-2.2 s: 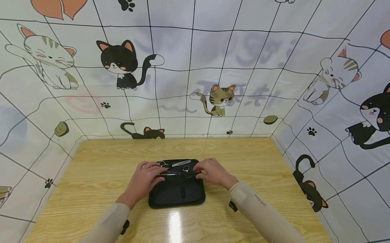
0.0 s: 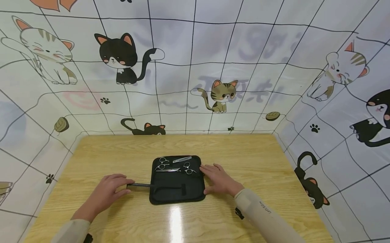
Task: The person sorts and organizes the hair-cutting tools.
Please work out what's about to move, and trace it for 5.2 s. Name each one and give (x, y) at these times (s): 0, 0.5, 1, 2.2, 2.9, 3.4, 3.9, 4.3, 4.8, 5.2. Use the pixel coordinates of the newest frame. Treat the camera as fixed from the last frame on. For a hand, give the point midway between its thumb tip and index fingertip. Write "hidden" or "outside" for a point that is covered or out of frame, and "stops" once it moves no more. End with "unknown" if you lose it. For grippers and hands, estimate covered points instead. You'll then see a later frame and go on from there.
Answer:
black tail comb: (149, 186) (154, 187) (160, 189) (163, 190) (168, 190) (170, 190) (172, 190) stops
left hand: (134, 188) (139, 190) (145, 192) (146, 193) (150, 191) (152, 192) (154, 191) stops

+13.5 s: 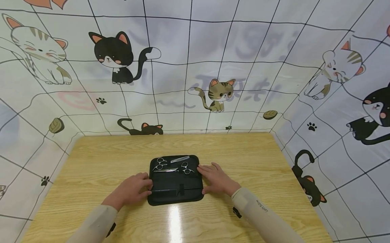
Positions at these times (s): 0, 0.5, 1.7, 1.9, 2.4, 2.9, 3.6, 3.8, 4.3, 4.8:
left hand: (153, 192) (155, 193) (152, 166) (152, 165) (150, 163) (150, 162) (151, 160) stops
right hand: (201, 180) (202, 180) (201, 162) (201, 161) (200, 159) (201, 159) (200, 157) stops

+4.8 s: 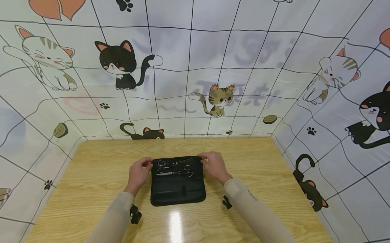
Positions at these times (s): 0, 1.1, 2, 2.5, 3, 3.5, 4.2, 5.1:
left hand: (155, 163) (155, 174) (157, 188) (157, 189) (158, 189) (158, 190) (158, 190) (166, 187)
right hand: (201, 158) (203, 170) (203, 181) (201, 184) stops

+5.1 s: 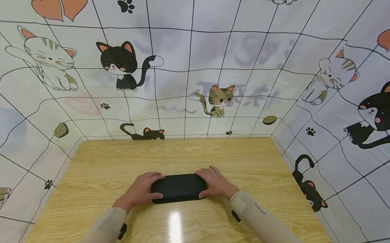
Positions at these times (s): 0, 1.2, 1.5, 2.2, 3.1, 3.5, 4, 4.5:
left hand: (166, 187) (181, 188) stops

